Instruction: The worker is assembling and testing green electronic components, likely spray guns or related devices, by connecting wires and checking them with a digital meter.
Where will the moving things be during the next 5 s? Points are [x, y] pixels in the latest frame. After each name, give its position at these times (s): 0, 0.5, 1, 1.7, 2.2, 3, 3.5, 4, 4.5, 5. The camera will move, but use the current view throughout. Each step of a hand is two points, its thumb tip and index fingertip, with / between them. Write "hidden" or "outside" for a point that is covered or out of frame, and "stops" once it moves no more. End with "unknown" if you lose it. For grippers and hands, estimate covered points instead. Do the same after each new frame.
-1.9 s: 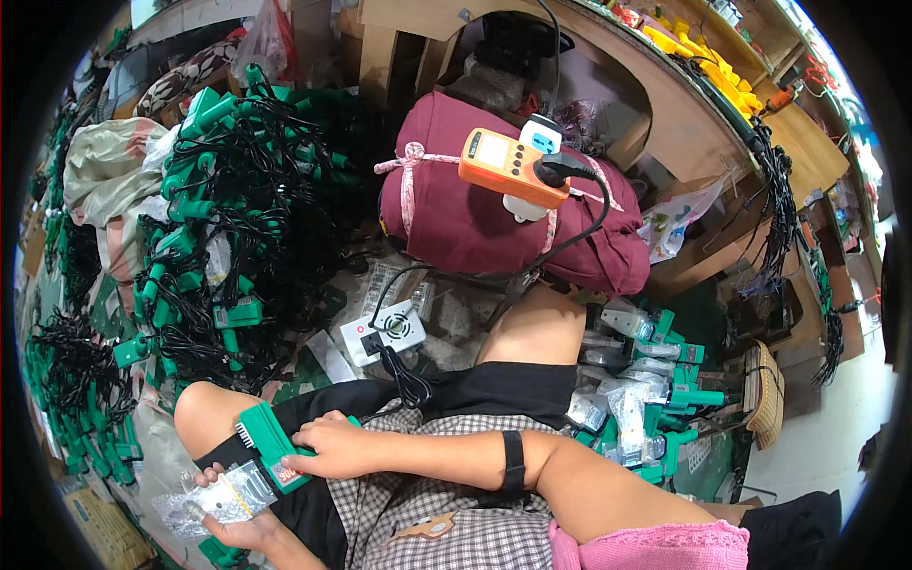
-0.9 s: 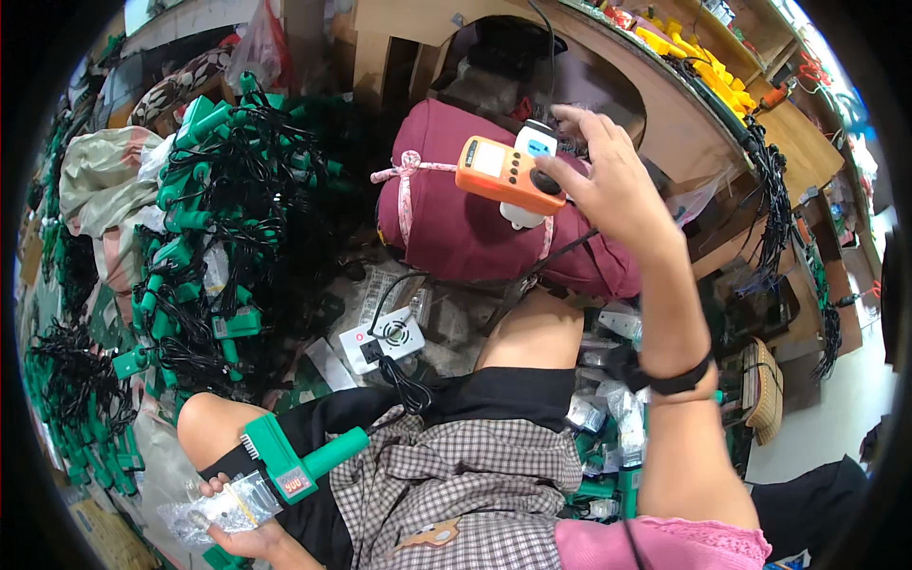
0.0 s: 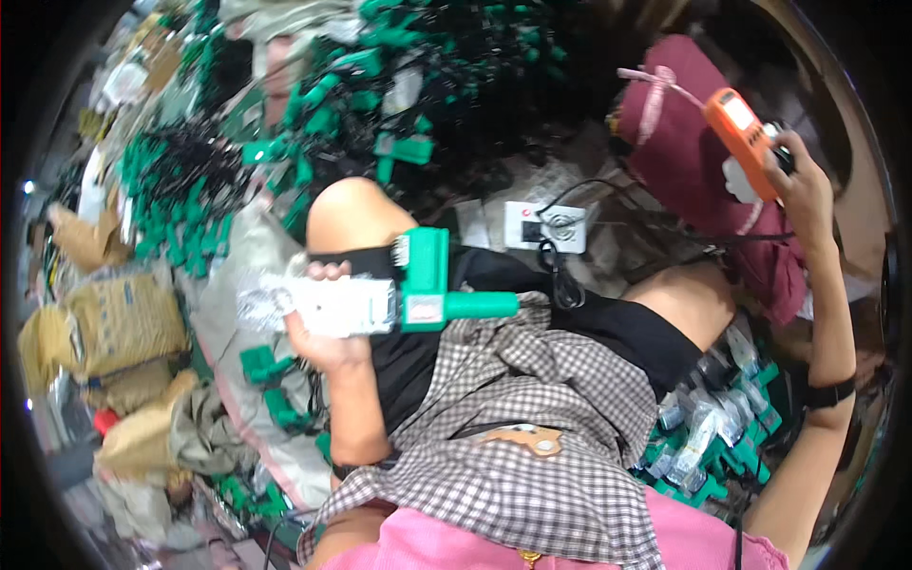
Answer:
green pipe welder with plastic-wrapped plate: [410, 302] [454, 331] stops
orange digital power meter: [745, 140] [745, 140] [745, 140] [731, 144] [730, 143] [707, 129] [722, 113] [714, 114] [785, 92] [733, 135]
black power plug with cable: [781, 157] [760, 149] [746, 153] [747, 164] hidden [821, 200] [789, 226] stops
white power strip with blue sockets: [752, 164] [752, 164] [752, 164] [752, 164] [752, 164] [752, 164] [750, 120] [756, 120] [726, 143] [698, 159]
left hand: [279, 308]/[306, 273] [276, 389]/[279, 372] [696, 173]/[748, 111] [719, 169]/[733, 128] [716, 159]/[731, 120] [675, 172]/[681, 80] [729, 178]/[722, 128] [731, 174]/[726, 121] [724, 177]/[721, 117] [723, 184]/[716, 125]
right hand: [770, 152]/[775, 141] [766, 135]/[774, 134] [761, 135]/[775, 141] [767, 144]/[776, 149] unknown

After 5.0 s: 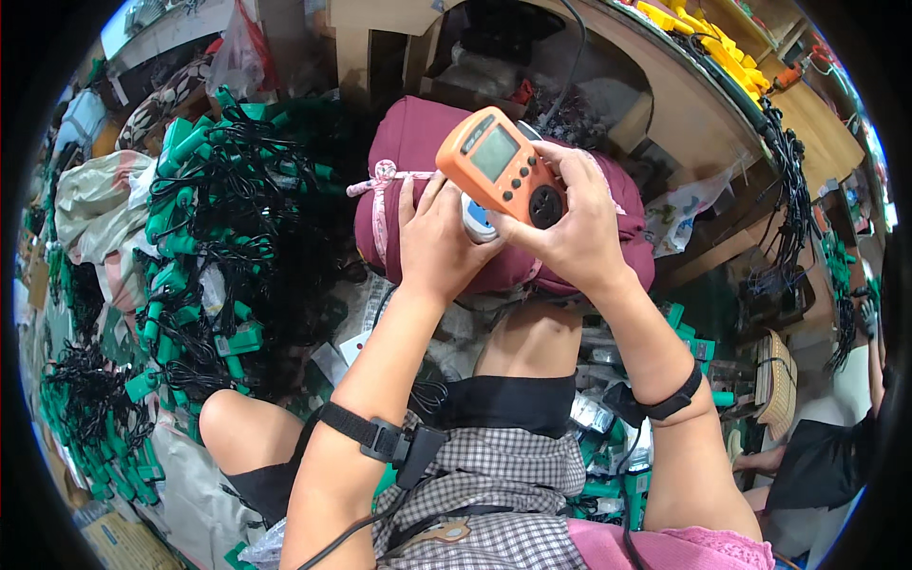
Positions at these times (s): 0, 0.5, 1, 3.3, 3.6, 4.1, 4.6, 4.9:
orange digital power meter: [502, 170] [493, 158] [472, 176] [472, 145] [472, 145] [473, 150] [482, 181] [482, 181]
white power strip with blue sockets: [482, 212] [486, 209] [511, 154] stops
right hand: [504, 210]/[542, 147] [479, 190]/[505, 147] [455, 222]/[498, 164] unknown

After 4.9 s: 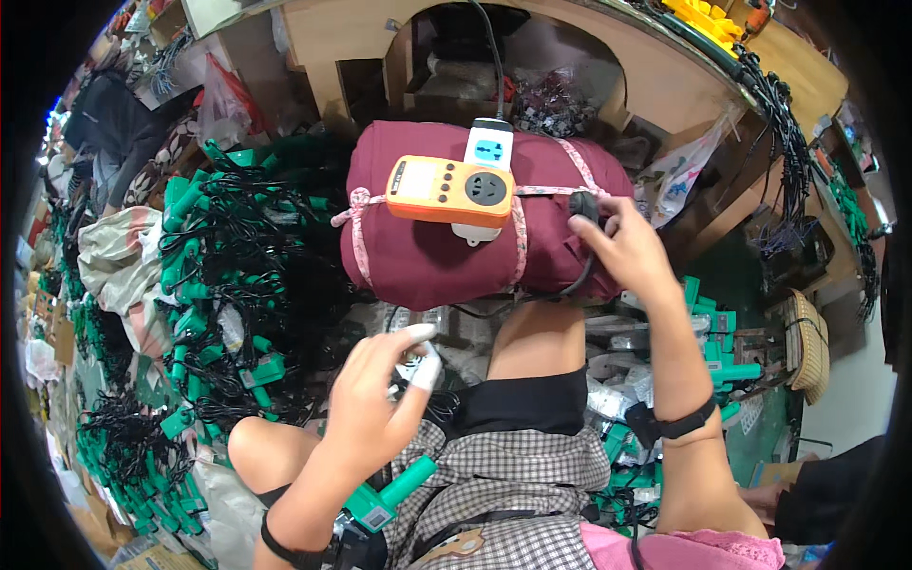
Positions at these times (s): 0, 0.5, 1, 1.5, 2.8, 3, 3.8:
green pipe welder with plastic-wrapped plate: [370, 506] [370, 506] [370, 506] [370, 506] [338, 495] [300, 479] [305, 473]
black power plug with cable: [584, 209] [512, 160] [495, 182] [485, 193] [496, 191] stops
left hand: [424, 372]/[426, 332] [498, 286]/[465, 236] [487, 255]/[459, 233] [478, 260]/[455, 237] [341, 537]/[300, 504] [319, 520]/[272, 492] [326, 514]/[285, 486]
right hand: [587, 219]/[610, 207] [530, 165]/[515, 140] [517, 184]/[507, 156] [500, 202]/[491, 171] [383, 485]/[358, 468] [342, 467]/[314, 452] [320, 472]/[325, 447]

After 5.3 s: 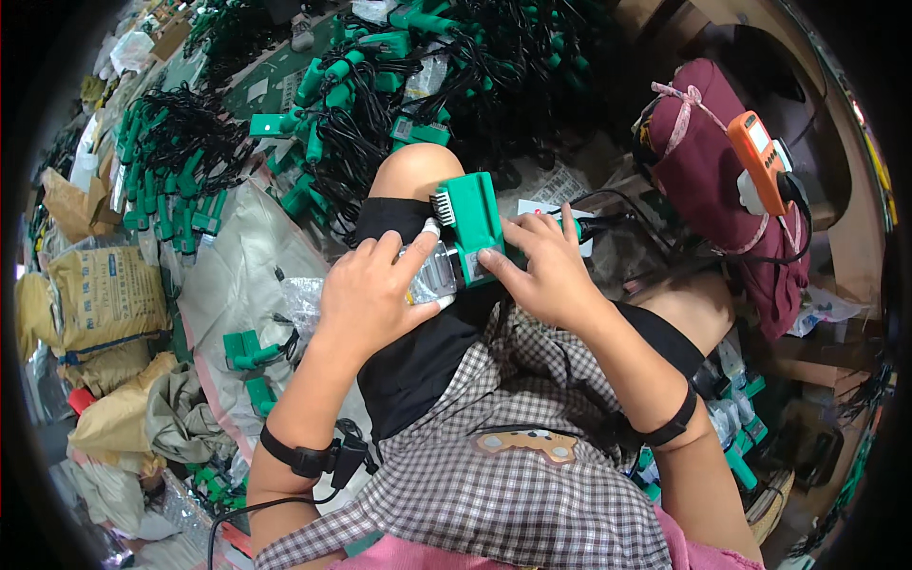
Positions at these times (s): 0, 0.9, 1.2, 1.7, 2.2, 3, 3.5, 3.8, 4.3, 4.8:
green pipe welder with plastic-wrapped plate: [467, 251] [458, 244] [447, 261] [450, 272] [445, 286] [219, 459] hidden hidden hidden hidden
green pipe welder with plastic-wrapped plate: hidden hidden hidden hidden hidden hidden [370, 6] outside [387, 142] [423, 167]
left hand: [430, 305]/[431, 236] [506, 328]/[511, 233] [500, 308]/[529, 257] [511, 309]/[534, 268] [523, 314]/[528, 294] [250, 455]/[246, 446] [302, 377]/[295, 364] [300, 315]/[296, 292] [334, 211]/[327, 140] [393, 248]/[372, 181]
right hand: [488, 260]/[492, 216] [532, 280]/[523, 243] [552, 244]/[568, 259] [538, 242]/[545, 246] [548, 251]/[547, 250] [468, 191]/[475, 207] [372, 13]/outside [430, 2]/outside [513, 131]/[507, 29] [510, 276]/[508, 264]

